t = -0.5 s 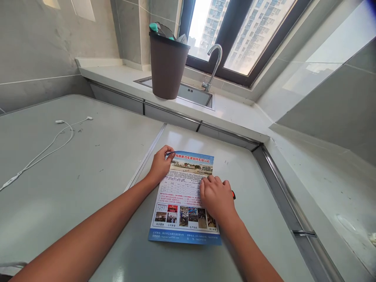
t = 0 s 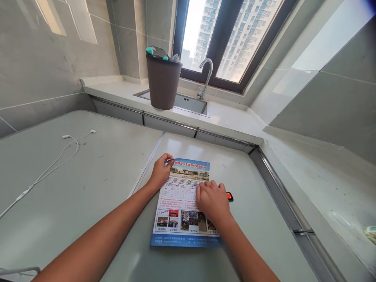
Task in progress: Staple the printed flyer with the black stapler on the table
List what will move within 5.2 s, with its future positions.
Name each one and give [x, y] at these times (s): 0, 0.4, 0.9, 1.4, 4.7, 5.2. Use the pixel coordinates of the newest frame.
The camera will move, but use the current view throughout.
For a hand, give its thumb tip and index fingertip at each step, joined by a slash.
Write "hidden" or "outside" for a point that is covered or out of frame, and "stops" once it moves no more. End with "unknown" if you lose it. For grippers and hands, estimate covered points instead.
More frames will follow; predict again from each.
black stapler with red tab: [225, 197] [221, 199] [232, 177] [191, 187] [242, 200] [242, 200]
blue and white printed flyer: [186, 201] [186, 202] [186, 204] [185, 206] [239, 216] [239, 216]
left hand: [175, 160]/[174, 162] [176, 162]/[175, 164] [177, 162]/[177, 164] [178, 163]/[181, 164] [167, 158]/[157, 166] [167, 157]/[157, 165]
right hand: [200, 185]/[201, 192] [217, 206]/[213, 199] [227, 181]/[230, 182] [191, 193]/[193, 189] unknown

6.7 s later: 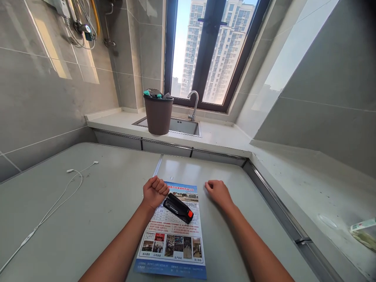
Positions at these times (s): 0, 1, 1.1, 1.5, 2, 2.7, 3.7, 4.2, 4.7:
black stapler with red tab: [178, 208] [178, 208] [178, 208] [179, 207] [200, 211] [201, 198] [200, 199] [198, 199] [195, 196]
left hand: [158, 176]/[152, 188] [160, 174]/[153, 187] [160, 174]/[153, 188] [163, 174]/[155, 188] [174, 180]/[163, 191] [195, 205]/[194, 193] [191, 203]/[192, 198] [191, 200]/[190, 196] [185, 189]/[185, 180]
right hand: [208, 183]/[209, 192] [228, 190]/[230, 199] [217, 191]/[220, 200] [182, 217]/[184, 205] [206, 220]/[208, 217] [205, 203]/[206, 199] [212, 199]/[206, 195] [201, 204]/[202, 197] [206, 203]/[195, 199]

